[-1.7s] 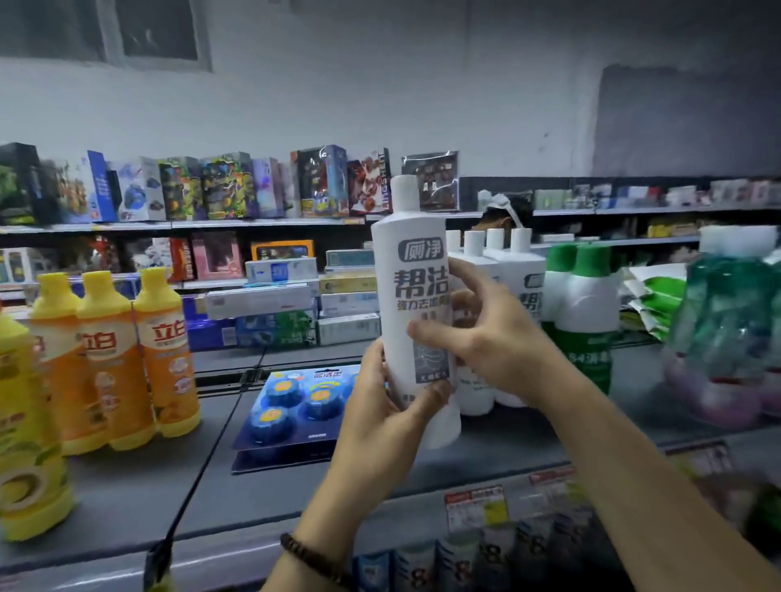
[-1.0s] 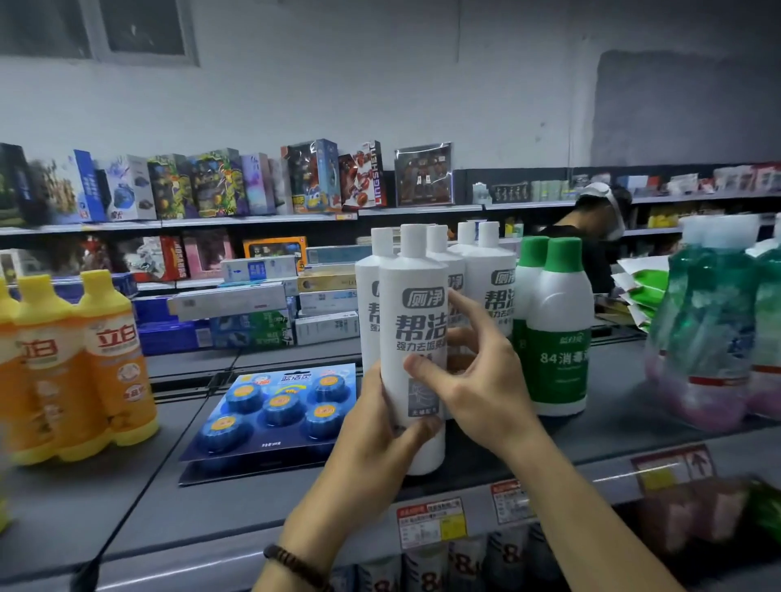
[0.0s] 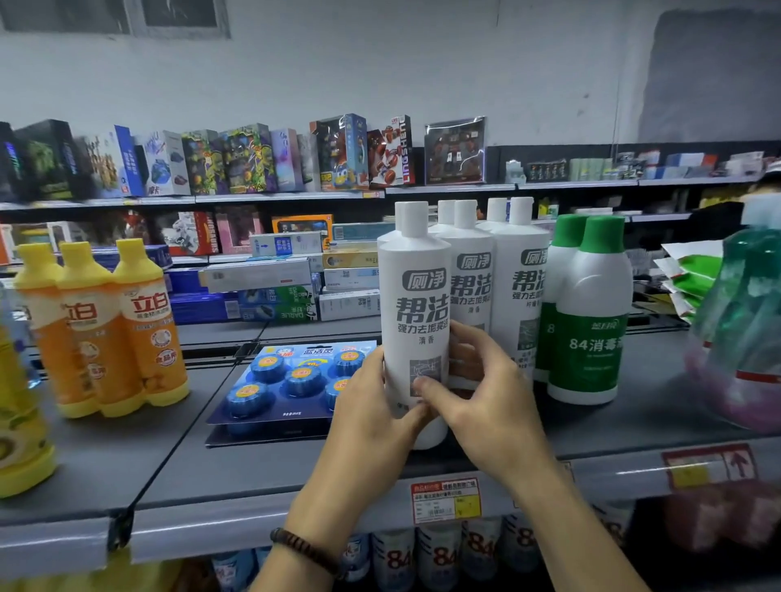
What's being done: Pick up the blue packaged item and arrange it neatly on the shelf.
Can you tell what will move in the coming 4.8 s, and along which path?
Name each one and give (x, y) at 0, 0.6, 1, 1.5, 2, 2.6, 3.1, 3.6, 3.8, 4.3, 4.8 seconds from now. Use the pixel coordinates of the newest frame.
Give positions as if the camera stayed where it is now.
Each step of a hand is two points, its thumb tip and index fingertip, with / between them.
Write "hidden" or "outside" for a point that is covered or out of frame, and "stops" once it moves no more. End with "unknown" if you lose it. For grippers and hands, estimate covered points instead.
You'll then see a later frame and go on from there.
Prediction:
white toilet cleaner bottle with green label: hidden outside outside outside outside outside outside outside outside (151, 415) (489, 337)
left hand: (436, 399)/(423, 358) (191, 466)/(184, 447) outside outside outside outside outside outside outside (131, 589)/(148, 424) (507, 453)/(470, 353)
right hand: (419, 382)/(438, 328) (188, 450)/(191, 419) outside outside outside outside outside outside outside (62, 471)/(139, 380) (425, 408)/(492, 356)

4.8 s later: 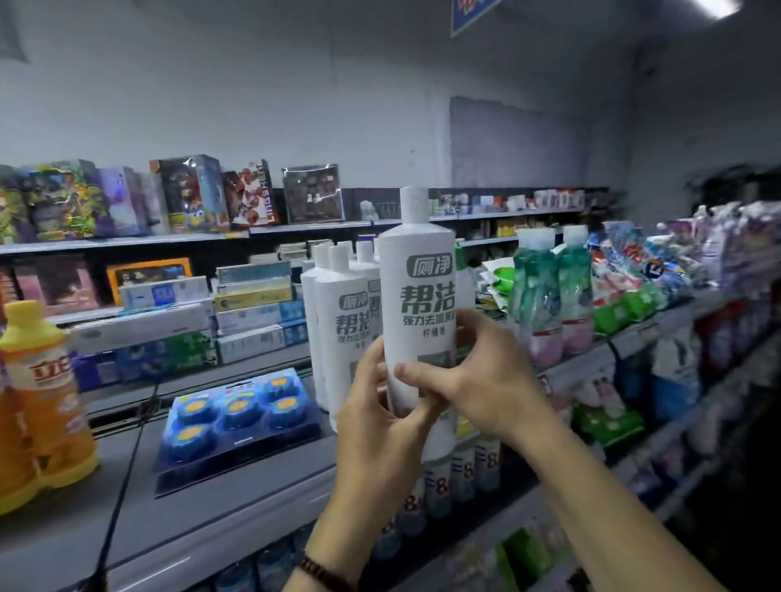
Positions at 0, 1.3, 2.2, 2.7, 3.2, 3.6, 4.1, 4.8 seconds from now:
white toilet cleaner bottle with green label: (419, 323) (427, 317) (433, 309) stops
left hand: (441, 385)/(408, 336) (456, 381)/(420, 336) (378, 433)/(369, 432) outside unknown
right hand: (394, 370)/(422, 334) (423, 351)/(450, 332) (381, 402)/(370, 381) outside unknown

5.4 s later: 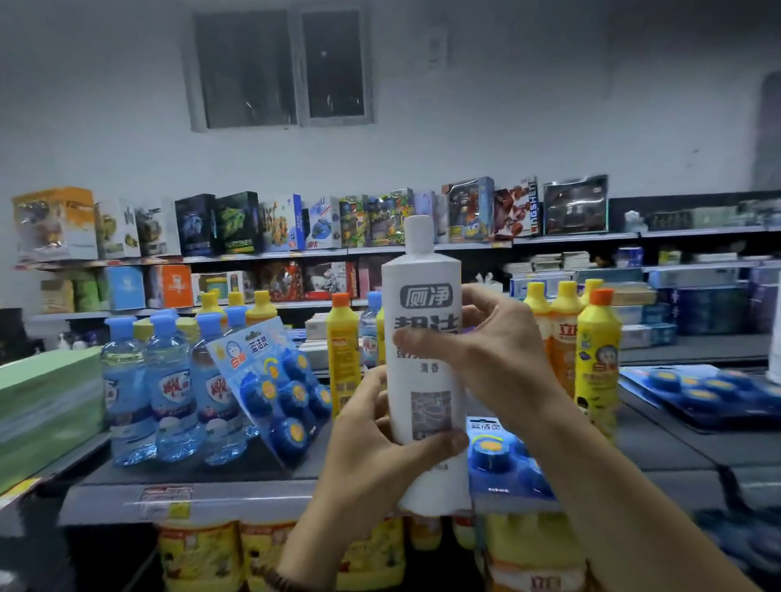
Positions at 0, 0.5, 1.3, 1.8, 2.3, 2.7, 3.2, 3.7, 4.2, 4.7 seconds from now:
white toilet cleaner bottle with gray label: (426, 366) (766, 411) outside outside outside outside outside outside stops
left hand: (456, 441)/(422, 382) outside/(765, 425) outside outside outside outside outside outside outside outside
right hand: (403, 344)/(426, 311) outside outside outside outside outside outside outside outside outside

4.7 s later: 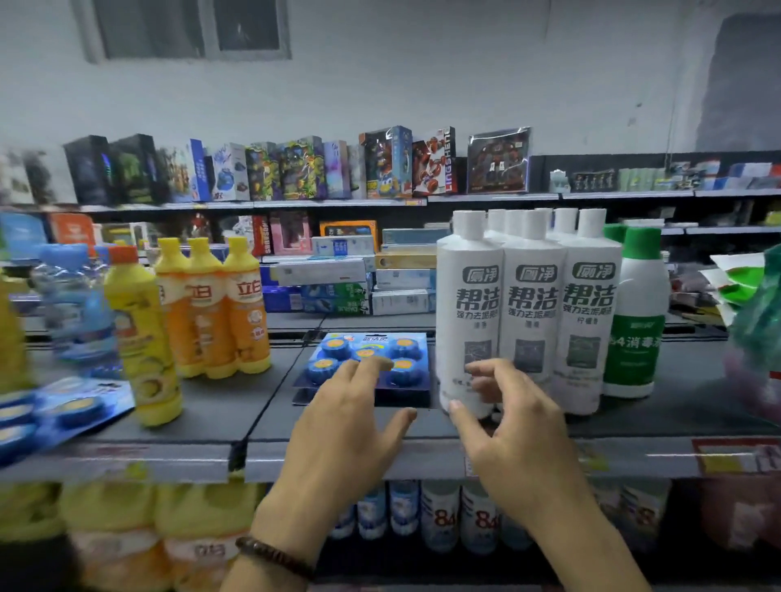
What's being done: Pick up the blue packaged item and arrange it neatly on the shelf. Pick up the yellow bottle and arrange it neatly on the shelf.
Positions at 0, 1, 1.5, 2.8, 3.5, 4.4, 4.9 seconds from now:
blue toilet tablet blister pack: (55, 415) (55, 415) (22, 427) (17, 316) (347, 326) (360, 352) (352, 350)
left hand: (414, 406)/(395, 361) outside outside outside (277, 351)/(269, 317) (304, 363)/(307, 363) (277, 369)/(276, 346)
right hand: (451, 402)/(464, 373) outside outside outside/(25, 374) (354, 361)/(382, 333) (389, 378)/(406, 353) (334, 372)/(352, 358)

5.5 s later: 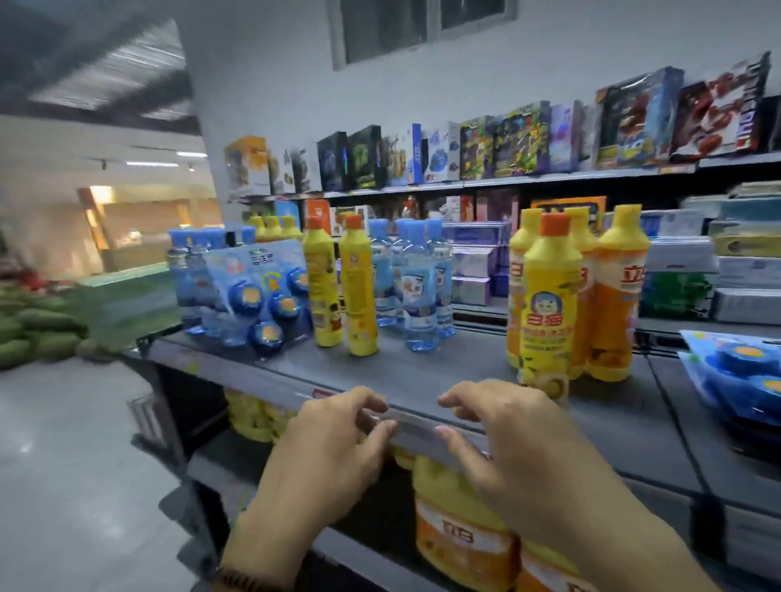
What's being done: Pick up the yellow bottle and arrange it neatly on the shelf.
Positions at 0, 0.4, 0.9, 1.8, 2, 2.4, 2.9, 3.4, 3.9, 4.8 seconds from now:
blue toilet tablet blister pack: (262, 297) (262, 297) (256, 299) (198, 268) (233, 270) (387, 276) (685, 284) outside (763, 376) outside
left hand: (395, 418)/(388, 410) (217, 339)/(207, 336) (231, 308)/(227, 327) (119, 281)/(123, 293) (141, 283)/(149, 280) (245, 278)/(261, 272) (587, 424)/(535, 269) outside/(776, 342) outside/(764, 354) (626, 387)/(594, 396)
right hand: (430, 421)/(433, 392) (250, 380)/(266, 349) (245, 355)/(257, 317) (241, 285)/(259, 254) (255, 286)/(277, 252) (354, 302)/(387, 261) (732, 335)/outside outside outside (685, 403)/(693, 385)

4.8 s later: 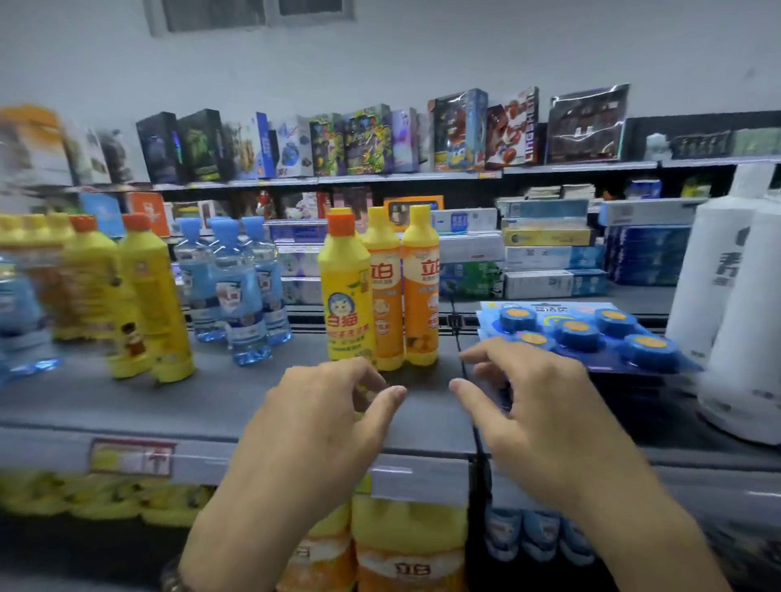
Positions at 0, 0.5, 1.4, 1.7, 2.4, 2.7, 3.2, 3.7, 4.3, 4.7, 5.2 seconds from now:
yellow dish soap bottle with orange cap: (155, 299) (155, 299) (155, 299) (155, 299) (155, 300) (161, 303) (168, 290) (349, 319) (411, 332) (419, 336) (419, 336)
left hand: (405, 378)/(387, 389) (24, 445)/(22, 451) outside outside (69, 338)/(58, 299) (73, 351)/(63, 326) (138, 361)/(127, 325) (274, 400)/(261, 366) (311, 431)/(304, 429) (243, 393)/(235, 396) (64, 349)/(48, 340)
right hand: (451, 383)/(459, 365) (77, 445)/(113, 417) outside outside (111, 316)/(153, 297) (122, 314)/(156, 297) (123, 316)/(146, 293) (300, 347)/(331, 316) (378, 352)/(404, 324) (370, 360)/(415, 334) (104, 336)/(101, 336)

